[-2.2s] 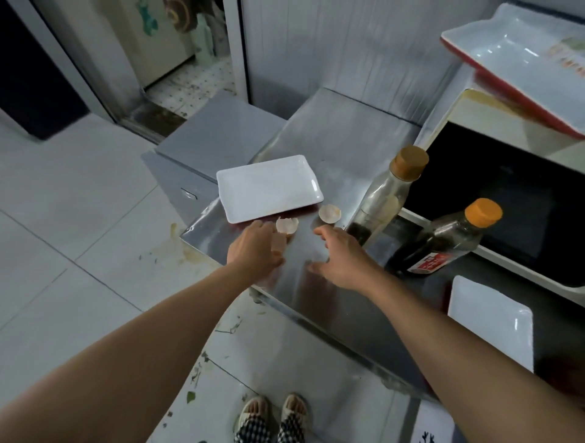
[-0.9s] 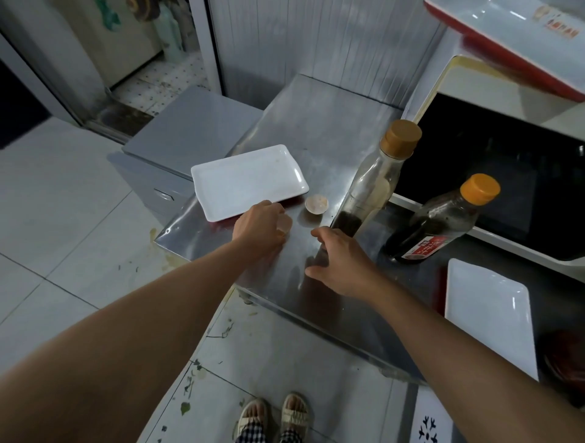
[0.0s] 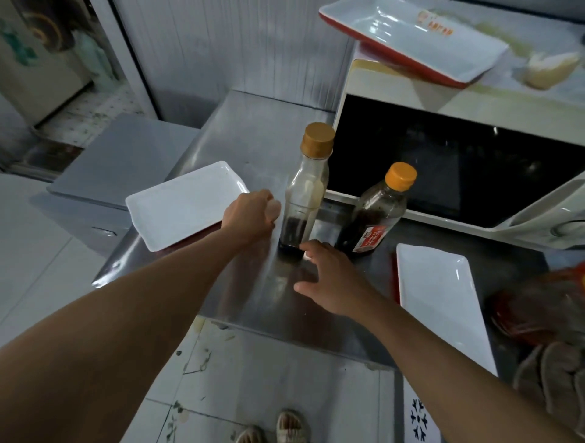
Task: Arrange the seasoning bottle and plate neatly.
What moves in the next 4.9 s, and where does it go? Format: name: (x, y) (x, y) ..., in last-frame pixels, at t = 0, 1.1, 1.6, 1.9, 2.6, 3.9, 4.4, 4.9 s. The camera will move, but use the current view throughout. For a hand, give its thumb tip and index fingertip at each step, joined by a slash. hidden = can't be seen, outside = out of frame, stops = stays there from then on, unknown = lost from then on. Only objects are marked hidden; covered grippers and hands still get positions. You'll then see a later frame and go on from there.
eggshell half: (272, 209) (260, 230) (250, 208) (262, 164) (499, 16) outside outside outside
large jagged eggshell half: (551, 70) (551, 70) (551, 70) (551, 70) (551, 70) (566, 61) outside outside
left hand: (270, 215)/(270, 204) (258, 241)/(261, 218) (257, 224)/(256, 194) (268, 190)/(270, 149) (460, 75)/(473, 13) (535, 46)/outside (578, 90)/outside outside
right hand: (292, 282)/(298, 239) (296, 285)/(304, 245) (308, 263)/(317, 213) (336, 236)/(355, 175) (522, 113)/(559, 52) (558, 73)/(575, 29) outside outside

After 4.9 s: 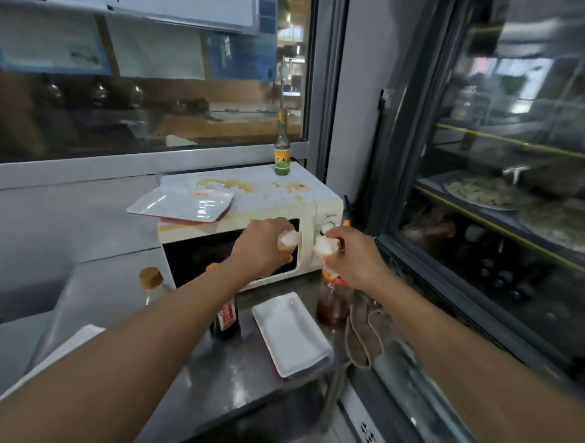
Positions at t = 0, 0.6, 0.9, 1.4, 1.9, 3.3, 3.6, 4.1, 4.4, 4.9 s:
eggshell half: (289, 239) (452, 349) outside hidden hidden hidden hidden hidden hidden hidden
large jagged eggshell half: (326, 246) (525, 381) outside hidden hidden hidden hidden hidden hidden hidden
left hand: (291, 257)/(292, 229) (450, 369)/(463, 339) outside unknown
right hand: (327, 256)/(327, 232) (527, 403)/(529, 363) outside unknown

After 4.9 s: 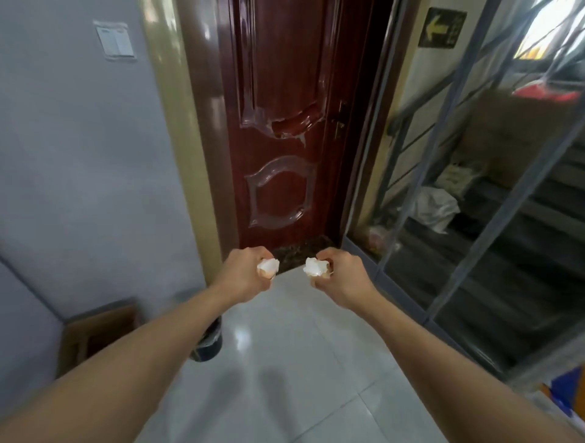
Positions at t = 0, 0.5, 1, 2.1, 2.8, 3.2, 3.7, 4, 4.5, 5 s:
eggshell half: (268, 268) (260, 207) (241, 208) (189, 252) (194, 315) (196, 329) (202, 333) stops
large jagged eggshell half: (316, 268) (294, 200) (262, 190) (195, 238) (197, 303) (198, 319) (204, 325) stops
left hand: (270, 283)/(274, 260) (268, 216)/(263, 202) (250, 211)/(239, 202) (199, 246)/(183, 248) (201, 311)/(189, 314) (200, 327)/(191, 328) (205, 323)/(192, 325) (197, 305)/(181, 307) (182, 259)/(166, 261) (183, 230)/(157, 234)
right hand: (312, 278)/(318, 254) (295, 208)/(292, 191) (266, 194)/(257, 187) (202, 237)/(190, 237) (204, 302)/(192, 302) (205, 318)/(194, 318) (208, 312)/(194, 313) (208, 291)/(190, 295) (194, 244)/(170, 248) (193, 212)/(160, 216)

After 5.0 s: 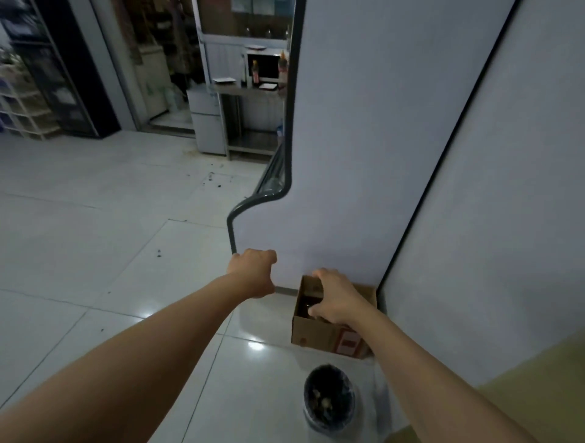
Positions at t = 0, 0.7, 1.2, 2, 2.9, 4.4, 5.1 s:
left hand: (272, 282)/(274, 256) (136, 233)/(139, 205) (64, 186)/(72, 163) (118, 113)/(120, 100) (150, 80)/(152, 72) (201, 61)/(203, 57) (221, 58)/(221, 54)
right hand: (309, 309)/(311, 270) (181, 247)/(187, 207) (107, 193)/(114, 161) (144, 117)/(149, 98) (165, 80)/(172, 68) (212, 62)/(218, 54) (229, 58)/(233, 53)

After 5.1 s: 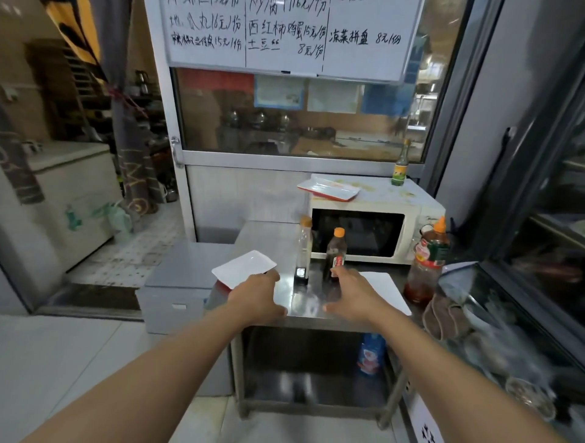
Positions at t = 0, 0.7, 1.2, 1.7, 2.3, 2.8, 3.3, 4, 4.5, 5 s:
green-label sauce bottle with brown cap: (303, 251) (303, 251) (303, 251) (304, 248) (300, 248) (288, 233) (248, 209) (230, 195) (247, 194) (260, 199)
dark red-label sauce bottle with orange cap: (336, 255) (336, 255) (336, 255) (337, 253) (337, 254) (326, 240) (289, 211) (263, 198) (278, 197) (291, 203)
left hand: (286, 308)/(279, 277) (303, 252)/(294, 232) (318, 248)/(299, 232) (313, 245)/(298, 238) (308, 246)/(296, 234) (294, 230)/(283, 217) (255, 201)/(241, 189) (233, 189)/(227, 178) (250, 190)/(245, 179) (260, 196)/(258, 186)
right hand: (325, 306)/(329, 271) (322, 259)/(331, 245) (338, 255)/(353, 241) (330, 257)/(348, 244) (327, 255)/(343, 249) (316, 241)/(332, 234) (279, 209)/(298, 203) (255, 195)/(272, 192) (270, 196)/(285, 193) (285, 203)/(297, 200)

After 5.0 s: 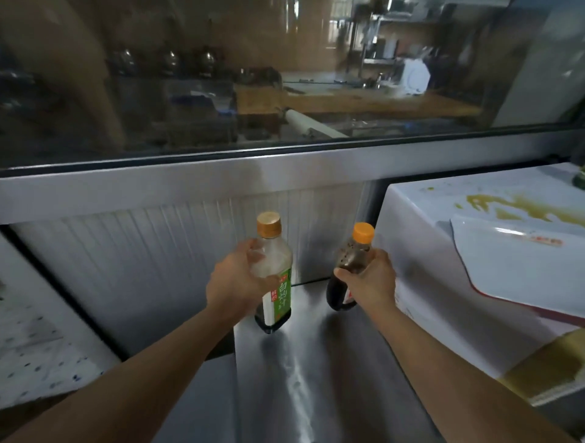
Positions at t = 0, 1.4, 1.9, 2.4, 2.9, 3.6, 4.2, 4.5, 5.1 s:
green-label sauce bottle with brown cap: (272, 273) (297, 257) (320, 254) (320, 252) (320, 248) (323, 245) (321, 251) stops
dark red-label sauce bottle with orange cap: (351, 267) (352, 254) (352, 257) (352, 257) (352, 257) (353, 252) (351, 257) stops
left hand: (280, 278)/(263, 244) (302, 265)/(293, 230) (321, 257)/(318, 231) (315, 273)/(302, 256) (315, 282)/(302, 269) (318, 281)/(305, 270) (315, 288)/(300, 267) (316, 298)/(298, 270) (420, 406)/(396, 349)
right hand: (336, 269)/(361, 255) (337, 264)/(368, 247) (355, 286)/(379, 263) (350, 293)/(367, 267) (339, 294)/(353, 279) (340, 274)/(364, 271) (342, 316)/(349, 287) (348, 338)/(356, 304) outside/(512, 401)

